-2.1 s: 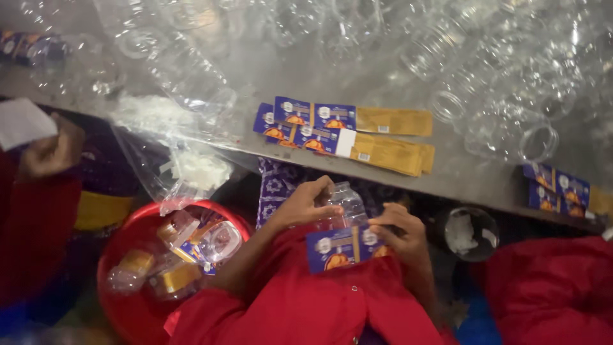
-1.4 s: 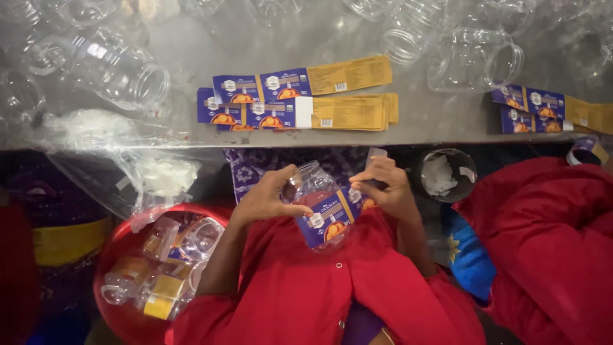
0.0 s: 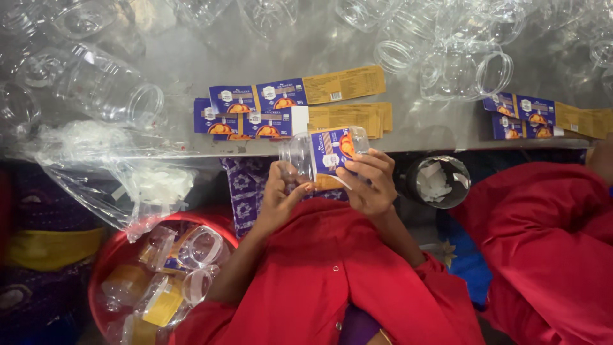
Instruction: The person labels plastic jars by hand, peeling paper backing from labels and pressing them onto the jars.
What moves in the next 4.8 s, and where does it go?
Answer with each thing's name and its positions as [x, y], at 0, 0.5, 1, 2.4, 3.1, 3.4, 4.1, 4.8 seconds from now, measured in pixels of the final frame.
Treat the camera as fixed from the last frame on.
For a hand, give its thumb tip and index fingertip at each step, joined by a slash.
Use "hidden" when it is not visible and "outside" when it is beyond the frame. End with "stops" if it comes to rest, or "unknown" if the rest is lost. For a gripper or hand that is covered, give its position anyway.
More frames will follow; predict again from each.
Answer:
clear plastic jar: [324, 156] [223, 200] [142, 284] hidden hidden hidden hidden hidden
purple and gold label: [333, 156] [235, 210] [141, 296] hidden hidden hidden hidden hidden
purple and gold label: [297, 92] [297, 92] [291, 86] [324, 185] [331, 185] [334, 177] [318, 221] [324, 217]
left hand: [307, 186]/[294, 174] [223, 192]/[206, 191] [183, 232]/[162, 242] [321, 183]/[323, 175] [319, 187]/[323, 177] [311, 179]/[312, 177] [307, 197]/[308, 187] [328, 190]/[335, 178]
right hand: [342, 176]/[339, 172] [355, 125]/[359, 122] [353, 80]/[381, 57] [324, 174]/[321, 165] [367, 153]/[353, 156] [336, 194]/[355, 159] [348, 182]/[345, 180] [344, 179]/[334, 171]

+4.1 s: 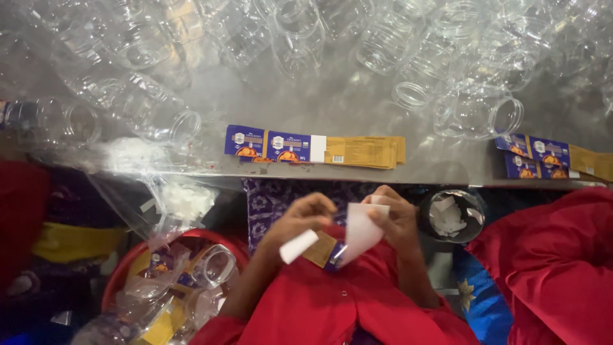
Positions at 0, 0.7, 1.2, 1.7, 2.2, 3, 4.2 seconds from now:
clear plastic jar: [153, 110] [153, 110] [153, 110] [153, 110] [153, 110] [338, 231] [338, 227]
purple and gold label: [335, 249] [341, 245] [312, 194] [322, 191] [459, 194] [383, 199] [327, 215]
left hand: [328, 223]/[330, 214] [349, 219]/[356, 208] [296, 184]/[301, 163] [315, 195]/[312, 176] [162, 155]/[153, 131] [335, 215]/[324, 200] [310, 226]/[310, 202]
right hand: [369, 211]/[365, 210] [365, 208]/[356, 200] [451, 200]/[453, 200] [353, 221]/[365, 204] [475, 191]/[479, 180] [422, 200]/[427, 197] [356, 207]/[351, 200]

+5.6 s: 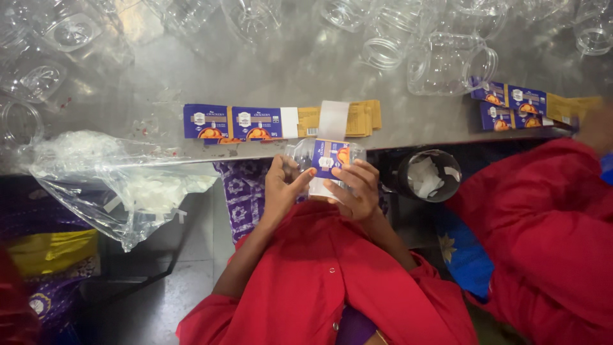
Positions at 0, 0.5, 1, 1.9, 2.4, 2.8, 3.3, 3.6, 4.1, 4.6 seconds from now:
clear plastic jar: [324, 165] [321, 162] [288, 108] [236, 58] stops
purple and gold label: [330, 160] [332, 162] [315, 105] [242, 84] stops
purple and gold label: hidden hidden [324, 168] [340, 167] [333, 181] [311, 193] [281, 183] [322, 183] [287, 161] [307, 232]
left hand: [312, 171]/[295, 167] [318, 182]/[299, 173] [308, 141]/[291, 128] [333, 178]/[337, 151] [328, 183]/[330, 183] [321, 188]/[322, 177] [320, 191]/[321, 182] [323, 192]/[326, 178] [264, 150]/[267, 149] [281, 174]/[291, 181]
right hand: [327, 197]/[326, 179] [339, 170]/[338, 160] [331, 176]/[328, 173] [330, 187]/[348, 153] [334, 183]/[346, 165] [326, 181]/[325, 163] [317, 185]/[312, 168] [383, 159]/[362, 164] [297, 195]/[298, 186] [362, 190]/[360, 190]

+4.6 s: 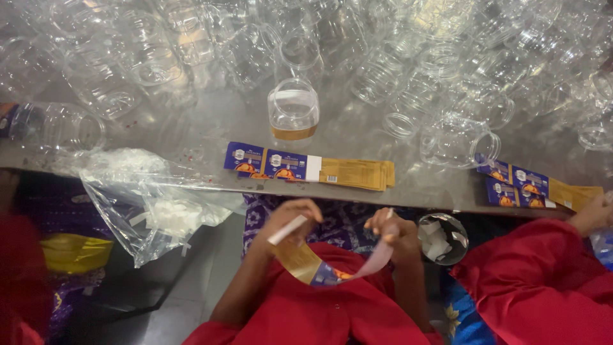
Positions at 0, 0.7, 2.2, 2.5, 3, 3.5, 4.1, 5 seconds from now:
clear plastic jar: [249, 58] [249, 58] [249, 58] [249, 58] [249, 58] [249, 58] [249, 44] [271, 215]
purple and gold label: [328, 270] [329, 248] [343, 246] [343, 247] [338, 223] [456, 213] [458, 197] [387, 191]
left hand: [311, 212]/[319, 220] [341, 224]/[336, 220] [349, 230]/[350, 224] [349, 233]/[349, 228] [336, 226]/[334, 215] [281, 164]/[274, 158] [268, 57]/[239, 20] [250, 220]/[257, 187]
right hand: [384, 238]/[381, 239] [348, 218]/[350, 204] [458, 230]/[462, 223] [432, 223]/[436, 219] [361, 208]/[367, 201] [464, 209]/[462, 206] [459, 209]/[459, 207] [405, 203]/[412, 201]

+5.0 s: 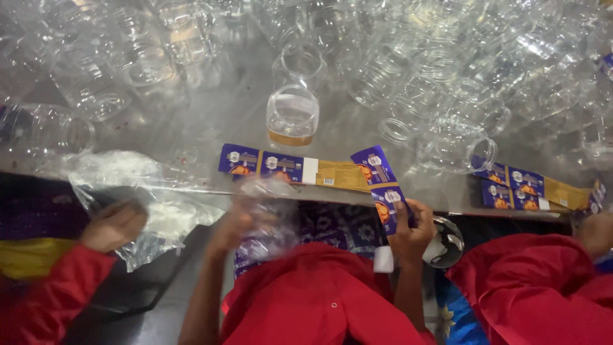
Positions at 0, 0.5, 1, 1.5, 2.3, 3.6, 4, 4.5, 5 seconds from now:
clear plastic jar: [265, 217] [305, 243] [314, 249] [310, 250] [319, 241] [348, 204] [258, 158] [219, 101] [221, 104]
purple and gold label: [382, 192] [373, 213] [320, 262] [319, 265] [296, 219] [350, 207] [274, 158] [224, 122] [229, 126]
left hand: [245, 222]/[252, 187] [302, 231]/[284, 214] [308, 258]/[296, 233] [303, 261]/[291, 239] [286, 235]/[301, 203] [330, 230]/[320, 214] [273, 182]/[250, 181] [254, 109]/[238, 97] [364, 186]/[361, 167]
right hand: [401, 204]/[407, 202] [397, 219]/[398, 216] [344, 237]/[353, 221] [342, 239]/[348, 219] [349, 223]/[342, 204] [356, 227]/[357, 222] [379, 184]/[387, 176] [384, 171]/[391, 164] [387, 171]/[391, 167]

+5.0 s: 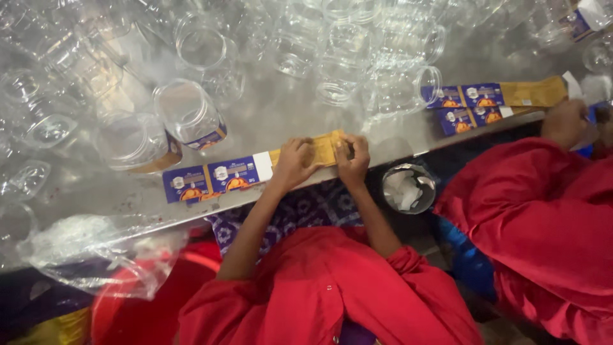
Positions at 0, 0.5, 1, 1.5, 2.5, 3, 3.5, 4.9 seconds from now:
purple and gold label: [257, 167] [257, 167] [258, 167] [260, 167] [352, 212] [322, 216] [309, 217] [285, 259]
left hand: [323, 166]/[314, 148] [317, 164]/[312, 152] [307, 157]/[308, 148] [326, 153]/[326, 150] [388, 231]/[389, 226] [308, 208]/[302, 206] [307, 215]/[307, 208] [230, 206]/[242, 202]
right hand: [340, 142]/[343, 136] [340, 143]/[343, 141] [339, 145]/[340, 142] [337, 149]/[342, 148] [332, 149]/[335, 146] [336, 176]/[334, 174] [308, 212]/[302, 198] [321, 242]/[322, 224]

